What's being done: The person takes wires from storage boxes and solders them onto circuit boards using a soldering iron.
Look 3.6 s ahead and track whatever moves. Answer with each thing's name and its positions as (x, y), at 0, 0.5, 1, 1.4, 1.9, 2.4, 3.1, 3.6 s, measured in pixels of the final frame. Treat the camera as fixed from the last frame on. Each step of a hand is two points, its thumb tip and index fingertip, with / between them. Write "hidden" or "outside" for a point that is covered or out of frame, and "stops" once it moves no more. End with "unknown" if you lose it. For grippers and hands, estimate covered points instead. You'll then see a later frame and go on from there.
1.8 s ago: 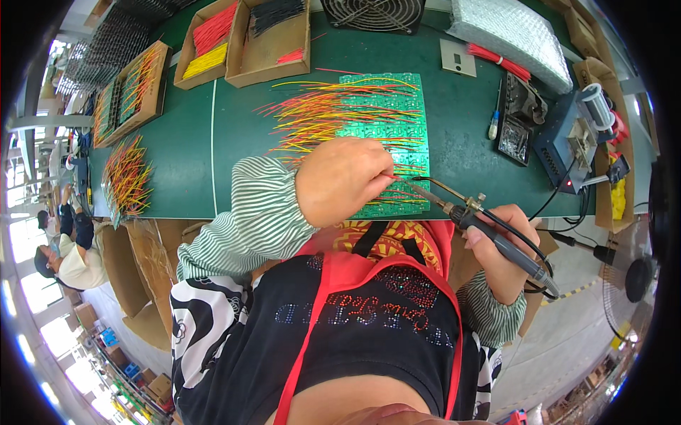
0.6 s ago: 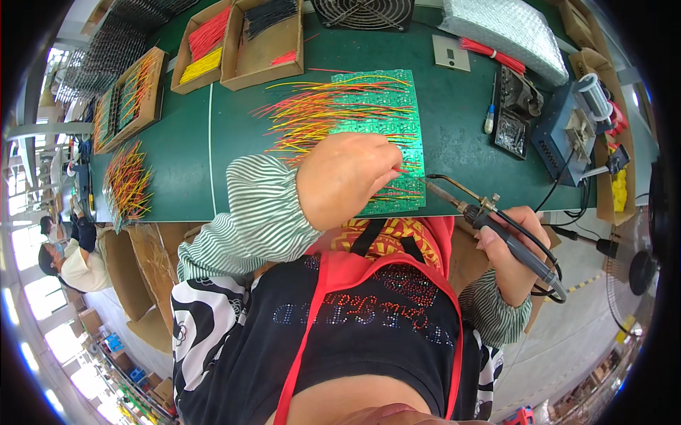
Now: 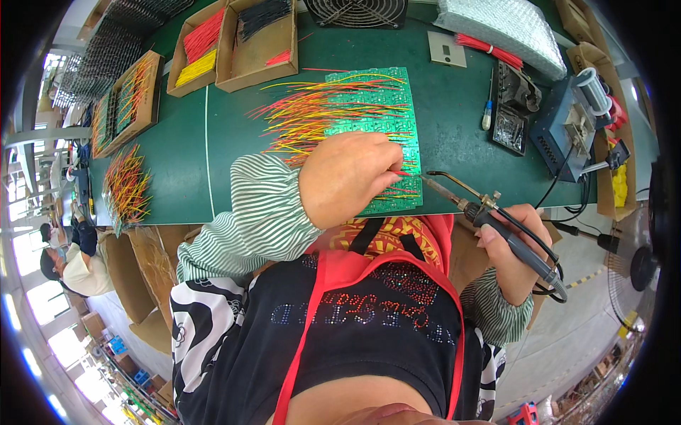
grey soldering iron with solder feeder: (492, 223) (490, 227) (487, 224) (485, 221) (492, 233) (455, 257) (432, 248) (433, 252)
bunch of short red wires: (401, 173) (405, 173) (411, 169) (409, 169) (407, 169) (344, 201) (344, 203) (344, 206)
left hand: (395, 179)/(388, 170) (398, 177)/(391, 169) (401, 175)/(393, 168) (401, 176)/(394, 167) (399, 174)/(390, 167) (337, 209)/(331, 201) (341, 208)/(332, 204) (344, 211)/(334, 208)
right hand: (482, 230)/(493, 220) (480, 233)/(491, 222) (475, 226)/(486, 217) (473, 226)/(484, 216) (483, 240)/(495, 228) (437, 264)/(453, 252) (415, 252)/(427, 241) (416, 257)/(429, 244)

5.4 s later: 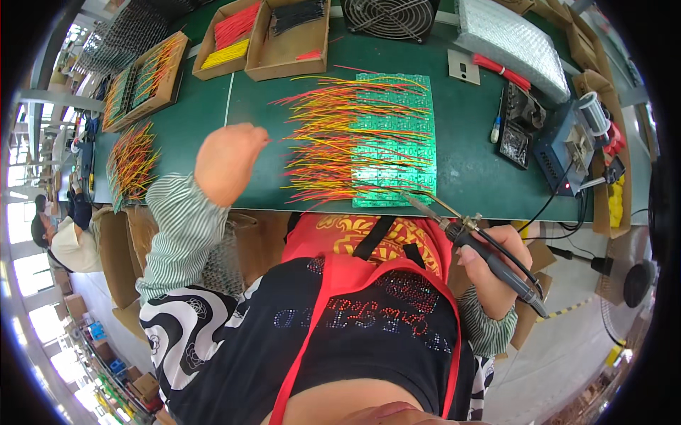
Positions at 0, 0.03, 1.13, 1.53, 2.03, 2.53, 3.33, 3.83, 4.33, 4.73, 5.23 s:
grey soldering iron with solder feeder: (477, 245) (476, 246) (463, 246) (461, 247) (477, 250) (479, 251) (484, 252) (490, 254) (488, 250) (503, 250) (514, 220)
bunch of short red wires: (269, 140) (278, 138) (380, 195) (381, 195) (379, 191) (401, 198) (396, 195) (421, 197) (420, 196) hidden hidden
left hand: (261, 152)/(261, 147) (269, 146)/(267, 140) (377, 200)/(371, 194) (376, 199)/(367, 195) (373, 197)/(367, 191) (396, 199)/(392, 194) (390, 200)/(385, 195) (413, 201)/(409, 195) (414, 200)/(408, 195) (415, 200)/(409, 193) (309, 90)/(303, 88)
right hand: (463, 249)/(474, 239) (462, 250)/(474, 240) (446, 250)/(461, 241) (444, 247)/(457, 238) (463, 254)/(476, 243) (467, 254)/(478, 245) (473, 255)/(483, 245) (481, 259)/(490, 250) (476, 255)/(487, 246) (492, 254)/(503, 244) (507, 222)/(515, 213)

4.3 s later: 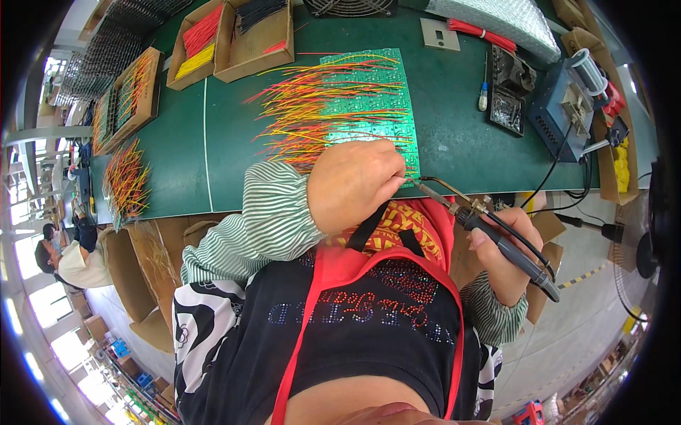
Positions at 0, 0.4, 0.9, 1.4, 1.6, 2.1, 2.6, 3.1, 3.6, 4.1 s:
grey soldering iron with solder feeder: (486, 229) (503, 227) (512, 193) (519, 161) (517, 148) (524, 163) (509, 153) (505, 142) (498, 138) (496, 132)
green circuit board panel with wires: (370, 117) (370, 117) (370, 117) (370, 117) (370, 120) (322, 94) (121, 137) (114, 201) stops
left hand: (398, 182)/(392, 177) (400, 182)/(393, 176) (275, 83)/(270, 82) (319, 34)/(317, 36) (371, 64)/(368, 56) (278, 66)/(283, 36) (100, 174)/(98, 172) (116, 222)/(129, 226) (176, 91)/(174, 91) (271, 20)/(268, 14)
right hand: (473, 235)/(485, 224) (491, 233)/(502, 221) (504, 196)/(513, 186) (513, 160)/(519, 153) (512, 146)/(518, 141) (520, 165)/(526, 155) (512, 157)/(515, 149) (506, 143)/(506, 137) (496, 140)/(501, 132) (491, 134)/(499, 129)

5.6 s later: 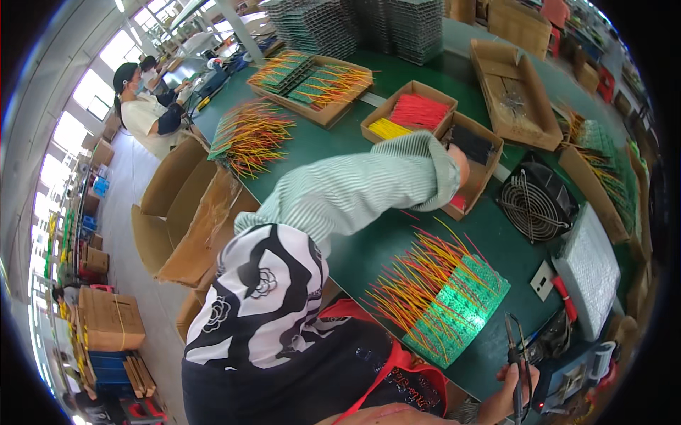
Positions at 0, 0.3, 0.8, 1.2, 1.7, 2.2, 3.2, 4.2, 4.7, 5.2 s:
grey soldering iron with solder feeder: (517, 364) (517, 362) (512, 352) (506, 349) (495, 334) (490, 324) (504, 341) (509, 350) (511, 352) (512, 343)
bunch of short black wires: hidden hidden (464, 248) (470, 261) (452, 255) (451, 255) (446, 246) (392, 200) (404, 93) (422, 138)
left hand: (446, 174)/(445, 168) (438, 183)/(440, 174) (461, 258)/(462, 250) (458, 276)/(458, 269) (454, 267)/(452, 256) (452, 265)/(450, 258) (448, 258)/(445, 251) (390, 213)/(391, 203) (409, 102)/(403, 93) (424, 152)/(419, 144)
right hand: (511, 368)/(513, 367) (513, 363)/(515, 363) (504, 354)/(515, 349) (497, 345)/(508, 343) (486, 331)/(495, 328) (481, 318)/(489, 316) (497, 340)/(506, 336) (505, 350)/(513, 347) (507, 353)/(514, 351) (508, 344)/(516, 341)

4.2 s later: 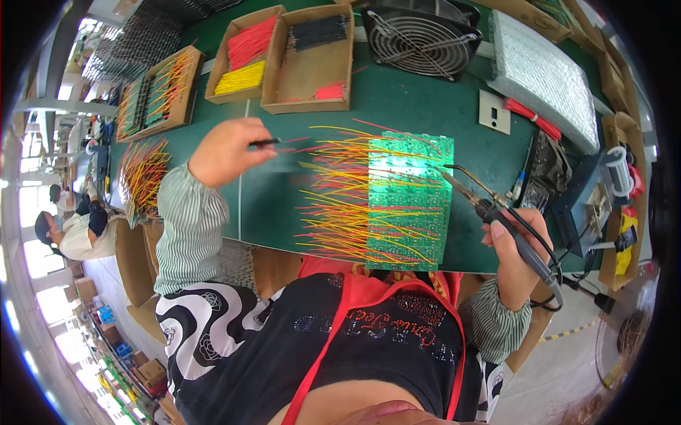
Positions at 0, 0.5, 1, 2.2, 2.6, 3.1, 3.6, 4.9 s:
grey soldering iron with solder feeder: (500, 222) (505, 223) (500, 211) (479, 218) (471, 209) (481, 209) (489, 216) (500, 219)
bunch of short black wires: (264, 142) (220, 39) (259, 62) (383, 153) (382, 152) (384, 154) (374, 128) (377, 97)
left hand: (270, 156)/(266, 146) (228, 42)/(220, 39) (268, 74)/(263, 70) (390, 163)/(384, 153) (389, 163)/(381, 154) (390, 162)/(382, 153) (376, 133)/(372, 124) (379, 105)/(369, 98)
right hand: (495, 225)/(504, 215) (500, 226)/(508, 218) (495, 214)/(503, 206) (466, 221)/(476, 211) (457, 208)/(465, 201) (467, 210)/(477, 205) (478, 217)/(485, 210) (488, 219)/(495, 212)

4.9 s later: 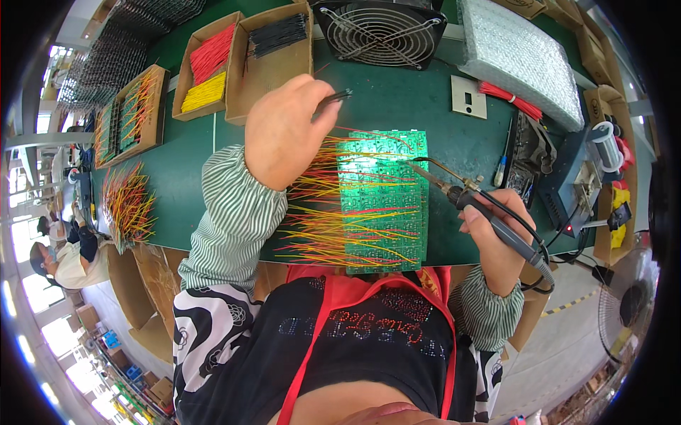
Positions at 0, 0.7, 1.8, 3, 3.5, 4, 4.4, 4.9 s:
grey soldering iron with solder feeder: (480, 209) (480, 205) (451, 235) (442, 234) (452, 236) (447, 231) (459, 234) (469, 237)
bunch of short black wires: (334, 98) (393, 149) (342, 194) (318, 182) (352, 184) (355, 182) (352, 183) (376, 182)
left hand: (337, 106)/(326, 99) (396, 160)/(388, 149) (344, 202)/(339, 194) (329, 190)/(324, 182) (355, 193)/(350, 182) (356, 190)/(348, 183) (354, 191)/(349, 180) (374, 191)/(368, 180)
right hand: (466, 211)/(473, 203) (468, 205)/(476, 199) (436, 238)/(447, 229) (429, 239)/(440, 228) (438, 238)/(449, 229) (432, 234)/(443, 225) (444, 237)/(455, 228) (463, 238)/(469, 229)

